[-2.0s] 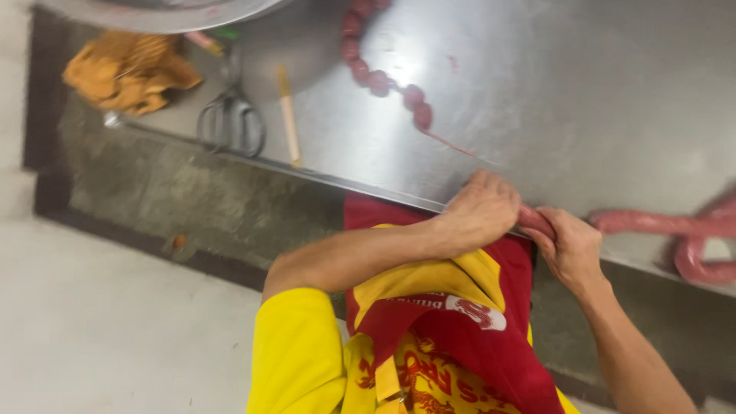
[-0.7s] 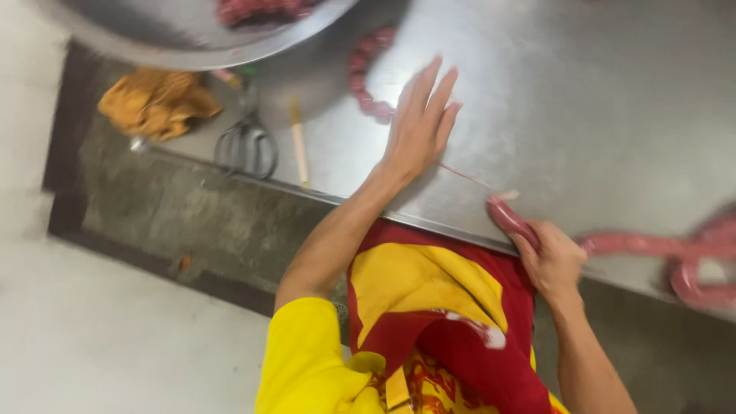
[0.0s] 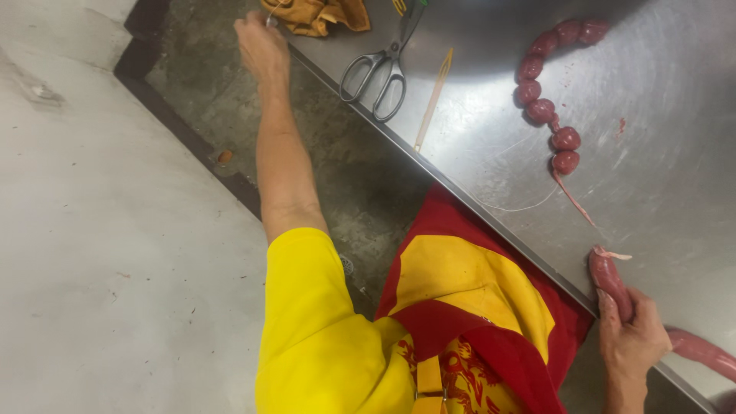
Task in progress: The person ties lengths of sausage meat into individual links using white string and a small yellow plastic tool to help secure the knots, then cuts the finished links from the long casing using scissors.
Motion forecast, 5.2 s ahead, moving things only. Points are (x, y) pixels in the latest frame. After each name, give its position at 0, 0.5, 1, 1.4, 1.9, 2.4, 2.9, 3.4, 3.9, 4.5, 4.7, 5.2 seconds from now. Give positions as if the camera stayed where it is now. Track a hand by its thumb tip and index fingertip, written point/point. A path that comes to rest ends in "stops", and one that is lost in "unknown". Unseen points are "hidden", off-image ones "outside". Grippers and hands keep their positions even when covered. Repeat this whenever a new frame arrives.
yellow plastic netting needle with string: (434, 100) (434, 100) (452, 96) (563, 112) (545, 222) (484, 189) (365, 100) (541, 202) (545, 214) (555, 230) (551, 223) (484, 29)
chain of tied sausage links: (529, 92) (529, 92) (529, 92) (529, 92) (529, 92) (529, 92) (557, 127) (576, 134) (576, 134) (590, 137) (609, 144) (635, 169)
long stuffed sausage casing: (684, 343) (699, 344) outside outside outside outside outside outside outside outside outside outside
right hand: (605, 298)/(624, 299) (605, 298)/(630, 290) (661, 254)/(671, 242) (582, 252)/(567, 239) (593, 242)/(632, 256) (637, 247)/(634, 246) (604, 221)/(601, 218) (645, 164)/(637, 159) (575, 206)/(613, 176) (613, 218)/(624, 218) (617, 226)/(620, 236) (662, 247)/(653, 250)

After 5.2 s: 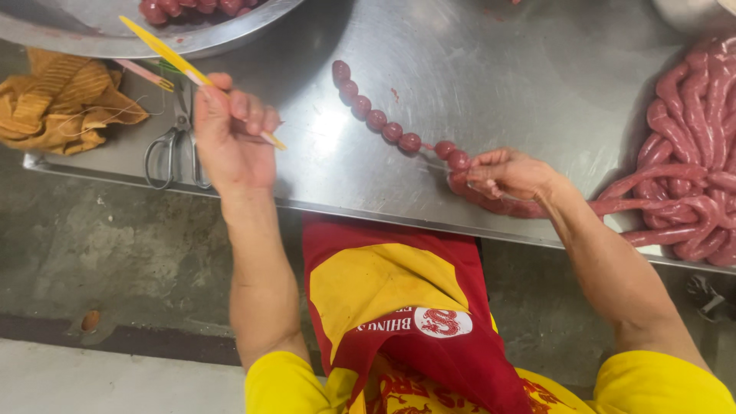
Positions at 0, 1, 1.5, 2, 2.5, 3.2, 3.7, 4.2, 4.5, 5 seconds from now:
yellow plastic netting needle with string: (202, 83) (476, 149) (429, 125) (280, 133) (462, 183) (379, 180) (232, 170) (408, 153) (373, 78) (266, 142)
chain of tied sausage links: (392, 132) (422, 141) (400, 132) (416, 151) (427, 147) (411, 145) (405, 146) (396, 140) (368, 119) (335, 89)
long stuffed sausage casing: (604, 207) (607, 215) (603, 218) (583, 229) (598, 211) (578, 212) (573, 218) (560, 217) (568, 232) (531, 228)
left hand: (209, 89)/(228, 82) (468, 172)/(478, 157) (425, 121)/(434, 125) (293, 148)/(315, 152) (446, 196)/(448, 183) (373, 165)/(380, 173) (222, 163)/(253, 182) (412, 158)/(406, 144) (363, 85)/(362, 71) (272, 155)/(265, 137)
right hand: (468, 171)/(466, 176) (498, 169)/(500, 159) (478, 175)/(477, 175) (484, 164)/(482, 166) (498, 166)/(502, 163) (437, 187)/(443, 197) (444, 180)/(448, 187) (485, 215)/(492, 211) (452, 214)/(449, 218) (444, 237)/(458, 216)

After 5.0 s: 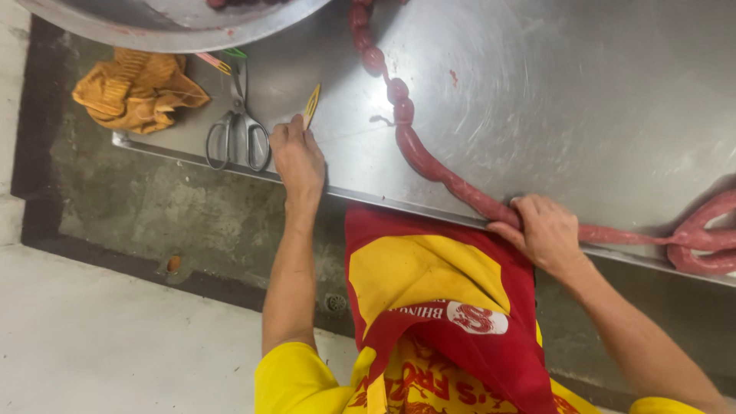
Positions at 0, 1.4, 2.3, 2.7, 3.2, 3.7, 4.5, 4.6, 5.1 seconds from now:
yellow plastic netting needle with string: (308, 115) (383, 155) (478, 130) (515, 121) (417, 143) (336, 135) (158, 389) (245, 224) (459, 128)
long stuffed sausage casing: (592, 233) (596, 220) (587, 212) (584, 216) (582, 205) (577, 202) (584, 211) (583, 214) (587, 209)
left hand: (314, 129)/(307, 110) (365, 184)/(369, 166) (472, 117)/(464, 102) (512, 130)/(506, 120) (398, 145)/(400, 136) (353, 156)/(365, 150) (244, 301)/(269, 264) (275, 245)/(288, 209) (451, 145)/(445, 122)
right hand: (489, 226)/(509, 204) (446, 158)/(437, 153) (433, 169)/(438, 145) (428, 175)/(431, 147) (437, 164)/(428, 151) (413, 166)/(433, 154) (424, 159)/(432, 154) (439, 156)/(445, 151) (448, 178)/(450, 160)

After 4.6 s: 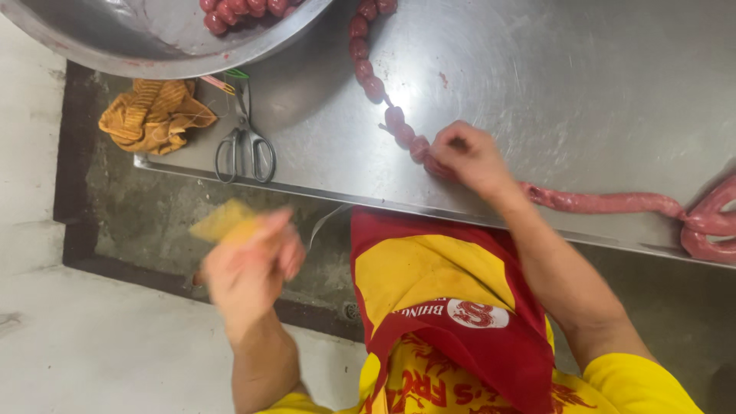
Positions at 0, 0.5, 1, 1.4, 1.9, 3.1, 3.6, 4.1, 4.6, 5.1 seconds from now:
yellow plastic netting needle with string: (236, 228) (454, 125) (595, 172) (435, 162) (372, 346) (485, 114) (399, 171) (397, 222) (230, 290) (434, 181)
long stuffed sausage casing: (587, 204) (593, 198) (607, 188) (591, 192) (590, 196) (600, 198) (596, 202) (593, 194) (596, 200) (598, 201)
left hand: (264, 247)/(276, 212) (447, 142)/(440, 120) (554, 179)/(552, 172) (423, 162)/(419, 150) (407, 327)/(419, 319) (479, 131)/(468, 119) (389, 181)/(395, 159) (423, 223)/(424, 215) (293, 277)/(318, 254) (423, 195)/(424, 173)
right hand: (434, 154)/(440, 148) (447, 175)/(447, 157) (444, 188)/(439, 165) (446, 189)/(439, 171) (429, 183)/(445, 174) (446, 190)/(443, 164) (455, 196)/(449, 172) (434, 184)/(451, 171) (432, 175)/(442, 170) (460, 176)/(467, 157)

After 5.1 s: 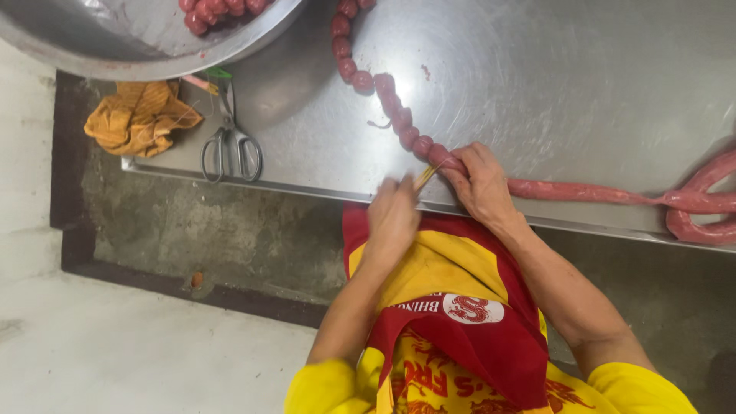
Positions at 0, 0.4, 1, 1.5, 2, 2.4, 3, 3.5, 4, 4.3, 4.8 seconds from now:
yellow plastic netting needle with string: (420, 181) (484, 103) (392, 166) (437, 178) (412, 201) (268, 201) (386, 172) (298, 159) (267, 196) (343, 218) (390, 146)
chain of tied sausage links: (366, 82) (366, 82) (366, 82) (366, 82) (366, 82) (366, 82) (366, 82) (372, 82) (373, 75) (383, 50) (380, 71)
long stuffed sausage casing: (581, 193) (587, 195) (574, 194) (592, 191) (590, 188) (598, 196) (572, 194) (586, 194) (583, 192) (591, 188) (579, 195)
left hand: (409, 194)/(410, 173) (466, 142)/(461, 128) (380, 182)/(383, 166) (432, 179)/(437, 166) (412, 212)/(426, 209) (286, 210)/(305, 196) (386, 185)/(385, 170) (322, 167)/(334, 165) (258, 193)/(273, 185) (328, 222)/(336, 226) (381, 168)/(376, 149)
right hand: (444, 174)/(450, 155) (451, 184)/(450, 163) (453, 197)/(449, 171) (441, 181)/(455, 166) (442, 176)/(451, 168) (452, 165)/(463, 169) (426, 169)/(429, 161) (432, 164)/(435, 173) (439, 155)/(443, 158) (476, 124)/(464, 128) (440, 155)/(440, 150)

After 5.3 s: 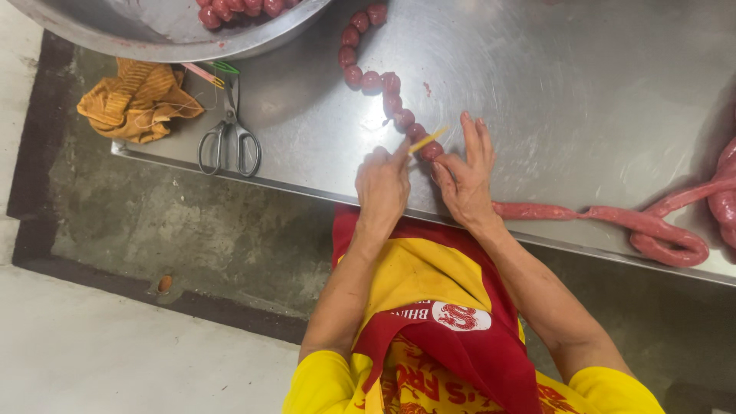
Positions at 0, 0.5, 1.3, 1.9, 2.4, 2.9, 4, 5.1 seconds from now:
yellow plastic netting needle with string: (416, 147) (489, 202) (319, 242) (456, 226) (105, 189) (294, 126) stops
grey-handled scissors: (230, 124) (230, 124) (230, 124) (230, 124) (230, 124) (230, 124) (401, 208) (244, 114)
chain of tied sausage links: (390, 84) (390, 84) (390, 84) (399, 93) (397, 83) (391, 65) (386, 80) (244, 12)
long stuffed sausage casing: (575, 214) (580, 215) (583, 211) (590, 212) (560, 218) (548, 224) (562, 214) (464, 195)
left hand: (412, 160)/(415, 137) (472, 208)/(478, 192) (313, 248)/(315, 250) (452, 241)/(458, 234) (127, 212)/(174, 210) (268, 143)/(257, 133) (394, 228)/(401, 200) (260, 138)/(239, 118)
right hand: (439, 166)/(436, 158) (439, 175)/(432, 180) (453, 163)/(446, 164) (441, 167)/(430, 187) (437, 169)/(448, 171) (439, 163)/(434, 161) (456, 182)/(443, 146) outside

